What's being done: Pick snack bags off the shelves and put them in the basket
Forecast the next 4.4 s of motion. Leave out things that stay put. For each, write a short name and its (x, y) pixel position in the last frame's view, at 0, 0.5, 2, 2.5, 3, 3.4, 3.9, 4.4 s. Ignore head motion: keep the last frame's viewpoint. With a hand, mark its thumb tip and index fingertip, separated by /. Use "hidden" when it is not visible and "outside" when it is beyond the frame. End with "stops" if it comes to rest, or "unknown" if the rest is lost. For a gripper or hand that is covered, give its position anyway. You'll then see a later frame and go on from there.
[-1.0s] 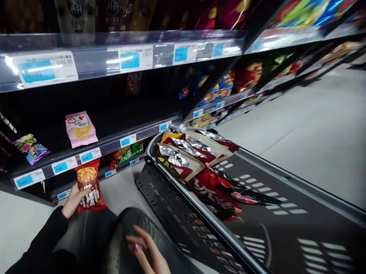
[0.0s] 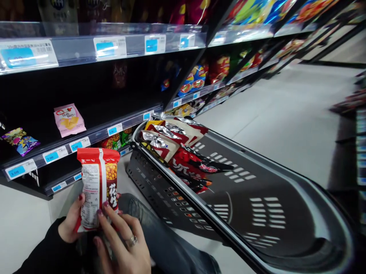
red peanut bag: (98, 189) (101, 188) (243, 205) (189, 160) (184, 168) (178, 168) (182, 171) (182, 171)
red peanut bag: hidden hidden hidden hidden hidden hidden (107, 144) (101, 160)
left hand: (86, 193)/(109, 189) (88, 176)/(112, 184) (133, 216)/(136, 194) (99, 191)/(103, 185) (98, 189)/(100, 185) (96, 188)/(99, 184) (107, 148)/(103, 143) (95, 153)/(97, 153)
right hand: (102, 234)/(98, 214) (137, 222)/(129, 215) (210, 205)/(214, 186) (179, 169)/(187, 157) (190, 179)/(187, 169) (184, 171)/(177, 167) (204, 210)/(192, 201) unknown

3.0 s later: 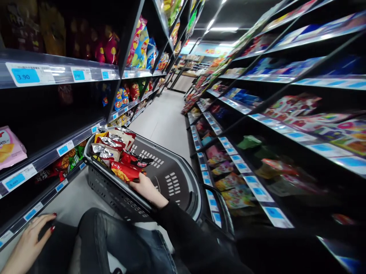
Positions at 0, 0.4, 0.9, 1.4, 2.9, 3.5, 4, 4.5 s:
red peanut bag: hidden hidden (61, 165) (54, 186) (39, 229) (41, 222) (60, 219) hidden
left hand: (52, 227)/(56, 218) (49, 226)/(53, 218) (61, 169)/(57, 164) (45, 181)/(49, 179) (17, 224)/(59, 217) (32, 212)/(59, 206) (66, 232)/(39, 209) (118, 169)/(121, 164)
right hand: (130, 181)/(127, 172) (125, 175)/(121, 173) (137, 211)/(130, 204) unknown

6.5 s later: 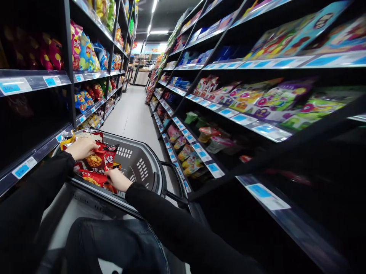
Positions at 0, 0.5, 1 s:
red peanut bag: (97, 161) (105, 166) (103, 166)
right hand: (105, 180)/(106, 181) (106, 180)/(104, 181) (112, 148)/(114, 151)

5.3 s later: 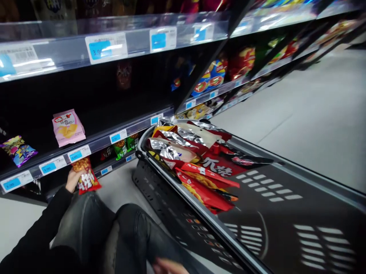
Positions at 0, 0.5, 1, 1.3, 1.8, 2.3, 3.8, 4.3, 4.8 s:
red peanut bag: (85, 175) (90, 202) (79, 197) (80, 196) (89, 192) (162, 211) (217, 161) stops
left hand: (87, 166)/(84, 165) (85, 189)/(78, 178) unknown

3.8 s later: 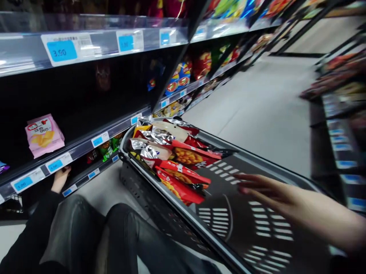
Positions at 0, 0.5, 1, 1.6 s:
red peanut bag: hidden hidden (68, 206) (95, 208)

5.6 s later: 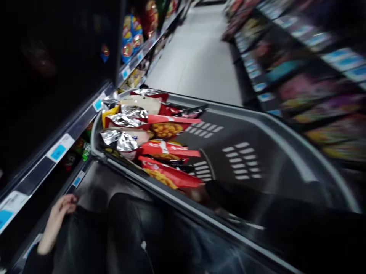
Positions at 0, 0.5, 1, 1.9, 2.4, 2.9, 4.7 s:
red peanut bag: hidden hidden (52, 220) outside outside outside outside
left hand: (71, 197)/(72, 196) (65, 154)/(64, 153) (55, 222)/(48, 214) outside outside/(63, 256) unknown

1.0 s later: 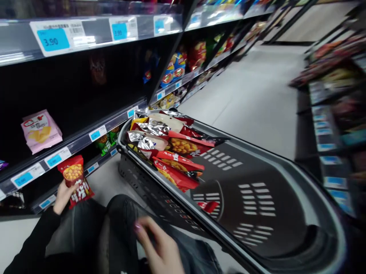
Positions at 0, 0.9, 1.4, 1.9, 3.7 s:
red peanut bag: (76, 181) (94, 228) (99, 213) (77, 213) (80, 209)
left hand: (78, 182)/(73, 177) (87, 223)/(87, 208) (87, 207)/(89, 194) unknown
right hand: (134, 225)/(132, 230) (100, 259)/(98, 228) (99, 227)/(98, 215) (90, 252)/(79, 231) (92, 250)/(82, 253)

